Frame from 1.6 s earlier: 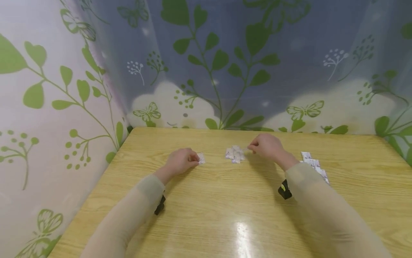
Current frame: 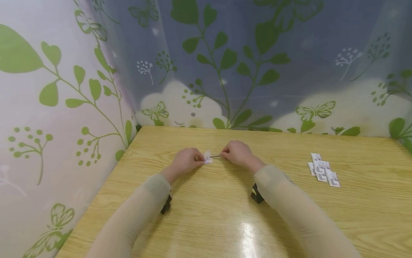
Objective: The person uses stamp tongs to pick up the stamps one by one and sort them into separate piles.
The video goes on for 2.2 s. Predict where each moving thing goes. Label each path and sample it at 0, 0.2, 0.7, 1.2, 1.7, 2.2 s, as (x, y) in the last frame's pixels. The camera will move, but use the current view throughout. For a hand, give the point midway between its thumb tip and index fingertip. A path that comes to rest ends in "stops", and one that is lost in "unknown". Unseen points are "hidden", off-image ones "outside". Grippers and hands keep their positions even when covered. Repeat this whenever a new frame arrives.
metal stamp tongs: (216, 156) (218, 155) (241, 150) (261, 159) (261, 165) (265, 166)
small white and purple stamp: (208, 158) (210, 157) (231, 152) (251, 161) (251, 167) (251, 166)
left hand: (204, 161) (205, 161) (205, 161) (207, 163) (192, 169) (187, 169)
right hand: (220, 154) (223, 153) (246, 151) (264, 159) (264, 163) (269, 164)

